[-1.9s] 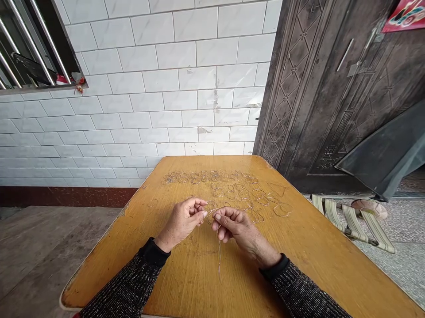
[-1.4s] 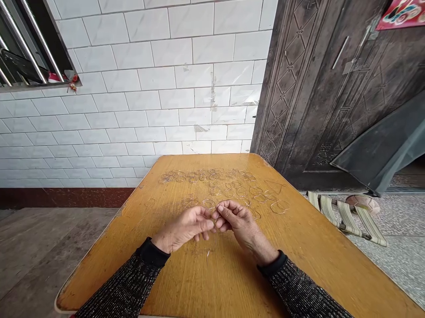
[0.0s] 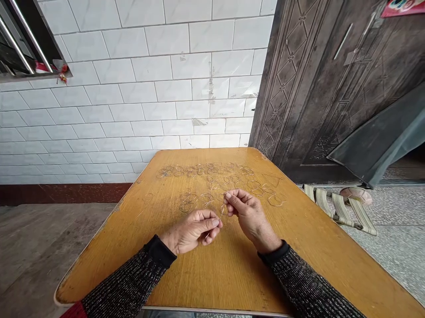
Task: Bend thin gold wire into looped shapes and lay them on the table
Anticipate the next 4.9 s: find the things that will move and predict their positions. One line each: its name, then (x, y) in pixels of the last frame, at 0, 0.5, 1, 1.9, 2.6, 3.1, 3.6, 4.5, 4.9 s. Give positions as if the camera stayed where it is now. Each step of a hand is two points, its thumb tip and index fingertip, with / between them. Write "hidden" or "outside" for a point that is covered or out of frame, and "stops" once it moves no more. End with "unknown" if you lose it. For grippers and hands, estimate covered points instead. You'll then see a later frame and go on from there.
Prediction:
thin gold wire strand: (221, 215) (227, 211) (230, 211) (233, 206) (227, 207) (224, 209) (224, 210) (212, 209) hidden
left hand: (220, 221)/(219, 229) (221, 233)/(220, 230) (223, 231)/(219, 232) (225, 247)/(222, 249) (216, 230)/(215, 234) (135, 219)/(138, 224) unknown
right hand: (226, 193)/(228, 200) (235, 187)/(235, 194) (235, 187)/(237, 194) (237, 185)/(237, 194) (229, 192)/(228, 198) (226, 195)/(226, 200) (225, 195)/(227, 203) (216, 206)/(216, 213) (202, 218)/(199, 222)

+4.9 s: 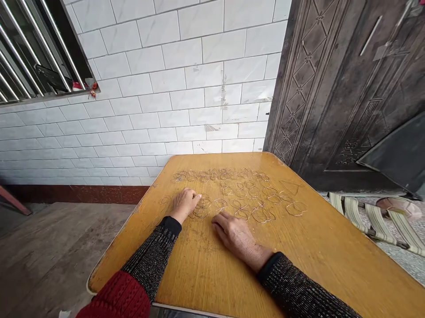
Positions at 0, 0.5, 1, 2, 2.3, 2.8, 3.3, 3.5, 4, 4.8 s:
thin gold wire loop: (199, 208) (198, 208) (200, 208) (201, 208) (200, 209) (200, 210) (203, 214) stops
left hand: (200, 196)/(196, 199) (195, 199)/(196, 200) (198, 198)/(199, 197) (198, 202)/(203, 204) (197, 199)/(199, 198) (195, 211)/(194, 207) (198, 224)/(199, 224) (198, 223)/(200, 224) (199, 226)/(200, 225) (202, 226)/(204, 223)
right hand: (217, 223)/(214, 227) (206, 224)/(204, 223) (211, 221)/(211, 222) stops

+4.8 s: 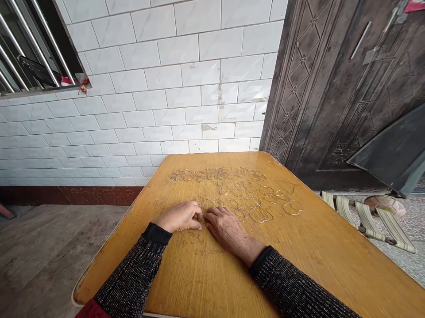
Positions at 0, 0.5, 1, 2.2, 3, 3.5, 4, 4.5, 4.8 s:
left hand: (199, 228)/(200, 224) (190, 203)/(189, 206) (192, 201)/(190, 200) (190, 207)/(188, 203) (193, 212)/(194, 209) (194, 210)/(193, 208) (196, 211)/(197, 209) stops
right hand: (208, 222)/(207, 222) (208, 222)/(207, 224) (207, 222)/(207, 223) (213, 216)/(206, 217) (212, 214)/(205, 208) (212, 214)/(207, 213) (209, 214)/(203, 214) (207, 218)/(199, 210) (209, 214)/(203, 213)

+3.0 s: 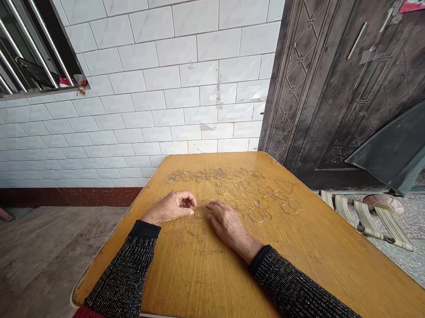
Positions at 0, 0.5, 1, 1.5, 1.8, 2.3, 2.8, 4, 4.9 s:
figure-eight gold wire loop: hidden hidden hidden hidden hidden (206, 220) (213, 218) (221, 217) (230, 260)
left hand: (192, 213)/(193, 209) (193, 210)/(192, 209) (195, 211)/(196, 210) (196, 212)/(197, 210) (197, 211)/(196, 207) (193, 203)/(191, 198) (191, 205)/(188, 199) (197, 211)/(191, 203) (192, 200)/(186, 190)
right hand: (211, 214)/(204, 209) (211, 214)/(206, 213) (208, 215)/(202, 214) (206, 218)/(199, 210) (208, 214)/(202, 213) (211, 211)/(205, 213) (216, 201)/(216, 200) (221, 198)/(221, 196) (217, 242)/(216, 251)

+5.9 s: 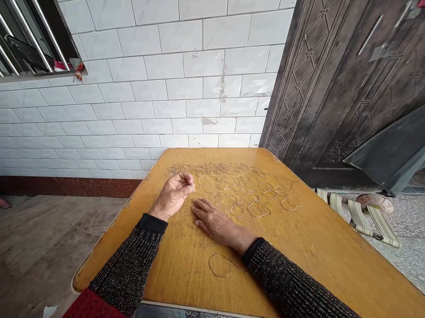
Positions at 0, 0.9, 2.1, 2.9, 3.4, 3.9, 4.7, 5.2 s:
thin gold wire loop: (200, 196) (219, 202) (217, 203) (207, 203) (207, 201) (205, 202) (210, 203) (213, 199)
left hand: (194, 189)/(190, 180) (215, 201)/(216, 195) (216, 199)/(214, 197) (202, 188)/(199, 191) (196, 182)/(193, 184) (195, 182)/(192, 183) (207, 191)/(208, 188) (210, 191)/(213, 191)
right hand: (196, 221)/(191, 210) (226, 189)/(219, 193) (217, 198)/(217, 203) (215, 208)/(217, 214) (222, 206)/(219, 210) (218, 211)/(210, 211) (220, 212)/(212, 215) (219, 207)/(216, 208)

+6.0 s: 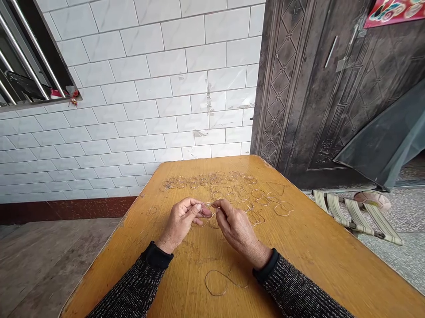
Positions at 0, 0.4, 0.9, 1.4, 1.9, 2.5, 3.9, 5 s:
thin gold wire loop: (209, 211) (209, 211) (210, 212) (212, 214) (205, 213) (197, 213) stops
left hand: (203, 205)/(205, 208) (204, 206)/(205, 210) (202, 205)/(202, 208) (208, 210)/(208, 208) (204, 206)/(205, 213) (188, 195)/(186, 200) (192, 198)/(192, 204) (191, 198)/(189, 203)
right hand: (218, 210)/(213, 208) (219, 208)/(213, 206) (217, 209)/(213, 207) (216, 211)/(214, 214) (213, 216)/(207, 216) (209, 217)/(210, 229) (214, 217)/(210, 222) (204, 220)/(209, 227)

